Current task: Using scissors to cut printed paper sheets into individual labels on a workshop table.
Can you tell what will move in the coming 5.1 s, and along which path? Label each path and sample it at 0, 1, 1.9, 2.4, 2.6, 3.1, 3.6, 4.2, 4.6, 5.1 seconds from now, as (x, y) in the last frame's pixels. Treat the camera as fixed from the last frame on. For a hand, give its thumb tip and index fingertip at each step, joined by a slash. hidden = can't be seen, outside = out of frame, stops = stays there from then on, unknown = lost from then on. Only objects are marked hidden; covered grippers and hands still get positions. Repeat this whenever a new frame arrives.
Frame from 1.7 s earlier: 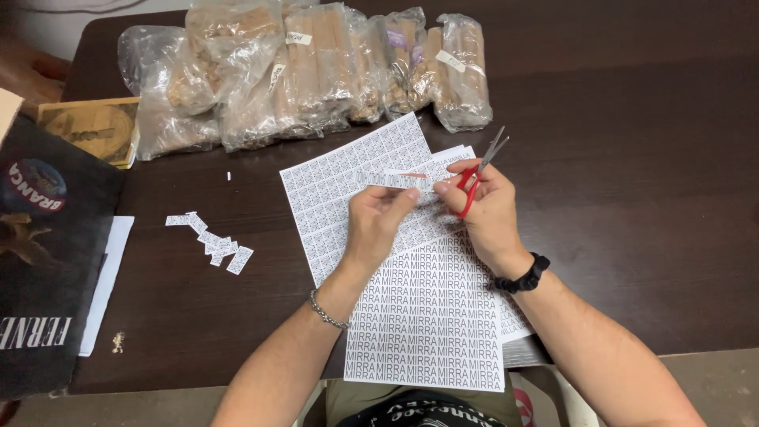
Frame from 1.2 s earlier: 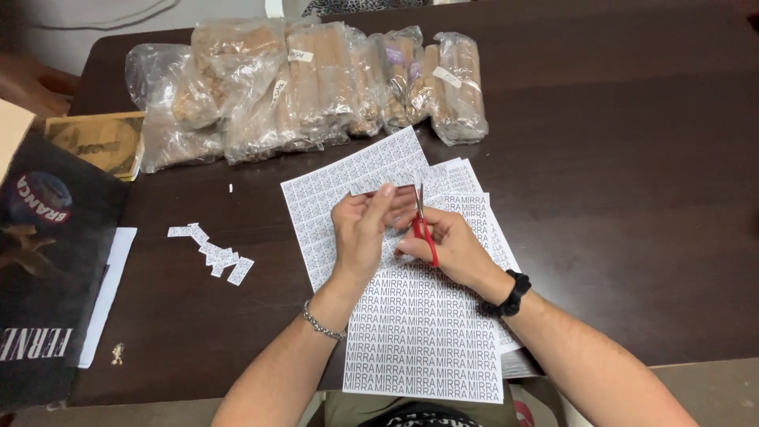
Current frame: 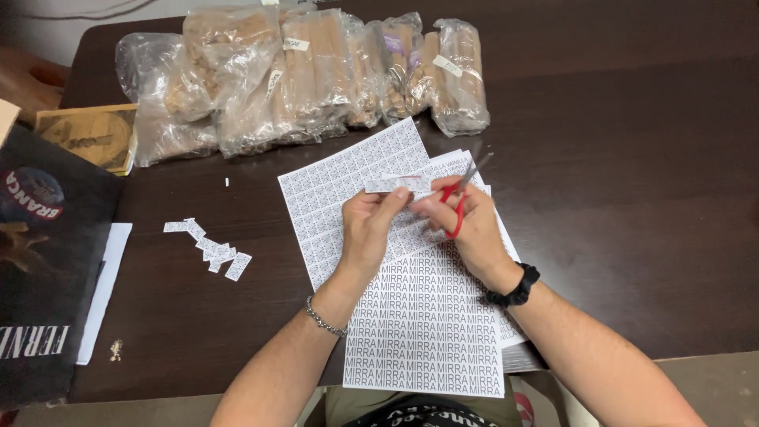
red-handled scissors: (460, 192) (422, 217) (411, 225) (538, 143) (534, 142) stops
left hand: (405, 189)/(411, 193) (410, 182)/(417, 193) (381, 181)/(386, 188) (398, 205)/(382, 223) (394, 215)/(391, 194) (401, 198)/(401, 208) (399, 206)/(407, 201) (399, 210)/(407, 210) (398, 202)/(408, 181) (392, 207)/(410, 192)
right hand: (418, 198)/(423, 186) (390, 232)/(401, 233) (389, 252)/(390, 249) (530, 135)/(497, 142) (526, 132)/(497, 141) (519, 134)/(492, 143) (515, 134)/(490, 144) (519, 133)/(494, 144) stops

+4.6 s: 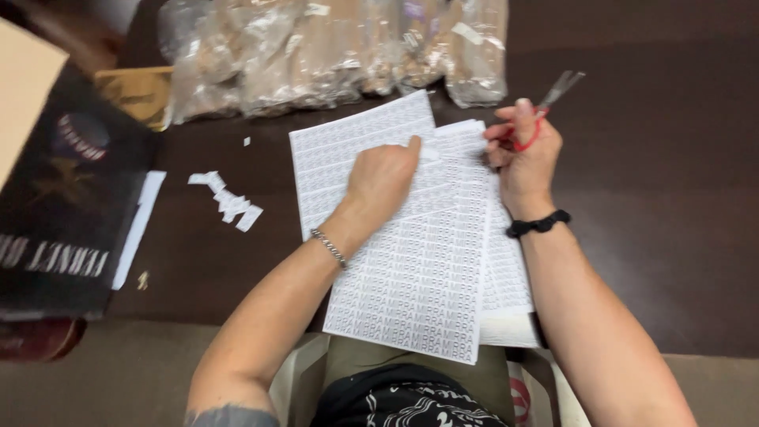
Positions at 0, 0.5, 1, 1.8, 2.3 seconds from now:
small cut paper label: hidden hidden (397, 147) (390, 137) (246, 219)
left hand: (399, 167)/(410, 146) (392, 171)/(409, 157) (281, 208)/(281, 194) (384, 138)/(392, 124) (251, 206)/(249, 179)

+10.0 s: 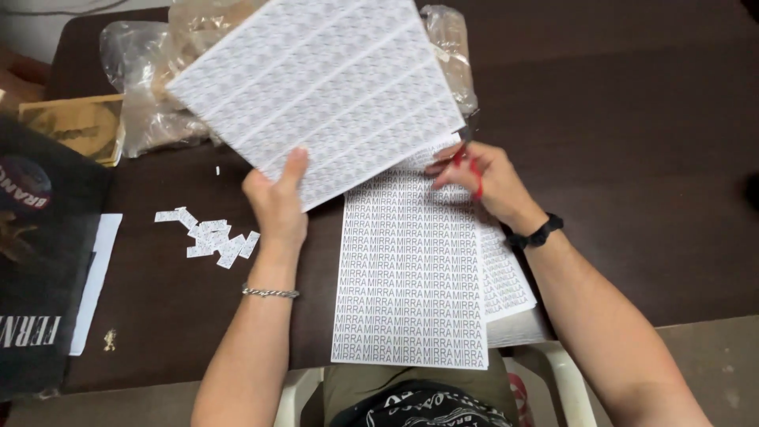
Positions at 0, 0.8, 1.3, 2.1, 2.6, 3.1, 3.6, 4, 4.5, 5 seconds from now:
red-handled scissors: (465, 164) (451, 187) stops
printed Palo Santo label sheet: (326, 89) (333, 94) (333, 95) (325, 96) (324, 98) (333, 103) (331, 103) (338, 106) stops
left hand: (308, 142)/(297, 143) (296, 164)/(291, 169) (289, 168)/(285, 170) (288, 166)/(286, 171) (290, 162)/(290, 170) (294, 168)/(290, 180) (295, 169)/(291, 179) (296, 169)/(292, 179) stops
right hand: (439, 173)/(432, 156) (428, 207)/(424, 189) (427, 207)/(423, 188) (426, 206)/(424, 191) (423, 206)/(423, 199) (426, 205)/(424, 198) stops

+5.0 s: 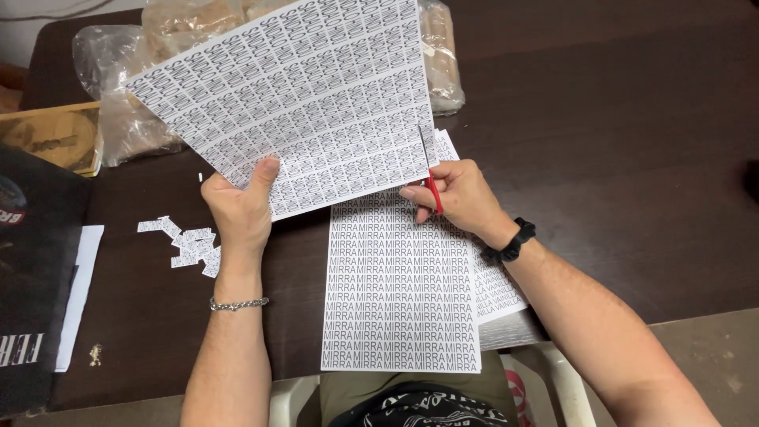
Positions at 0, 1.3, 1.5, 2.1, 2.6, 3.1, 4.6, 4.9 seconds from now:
red-handled scissors: (429, 176) (438, 170) (437, 170) (442, 166) (440, 164) (446, 163) stops
printed Palo Santo label sheet: (305, 104) (325, 121) (325, 120) (334, 130) (331, 128) (341, 136) (348, 152) (347, 156)
left hand: (273, 176)/(270, 182) (284, 178)/(281, 183) (285, 179)/(282, 183) (290, 183)/(286, 183) (292, 184)/(287, 185) (296, 188)/(290, 189) (297, 171)/(291, 176) (293, 182)/(287, 183)
right hand: (406, 196)/(408, 191) (412, 194)/(410, 181) (414, 194)/(411, 181) (417, 185)/(417, 174) (417, 184)/(419, 177) (415, 181)/(414, 164) (416, 182)/(415, 160) (420, 183)/(420, 158)

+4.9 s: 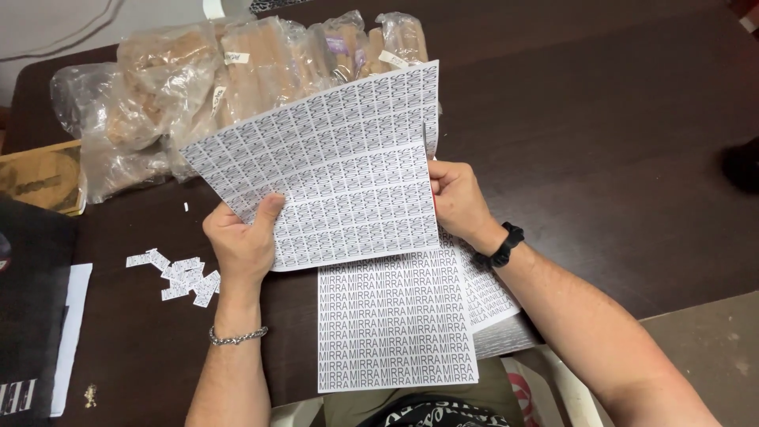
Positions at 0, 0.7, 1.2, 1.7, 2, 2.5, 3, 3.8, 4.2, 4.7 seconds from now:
red-handled scissors: (429, 170) (426, 169) (432, 170) (431, 170) (435, 167) (436, 166) (441, 162) (453, 149) (530, 108) (555, 110)
printed Palo Santo label sheet: (328, 173) (326, 174) (331, 181) (329, 180) (334, 184) (333, 185) (338, 191) (318, 169) (317, 179) (374, 225)
left hand: (276, 204)/(271, 205) (276, 203)/(270, 206) (281, 207)/(275, 209) (278, 207)/(272, 209) (287, 205)/(282, 207) (284, 207)/(278, 210) (293, 207)/(286, 209) (275, 177)/(269, 183) (282, 199)/(260, 169) (417, 186)/(422, 154)
right hand: (401, 195)/(400, 170) (400, 192)/(397, 170) (399, 192)/(398, 172) (395, 188)/(394, 164) (400, 188)/(399, 166) (401, 185)/(398, 161) (403, 181)/(404, 160) (421, 157)/(422, 160) (497, 108)/(515, 99) (524, 97)/(538, 95)

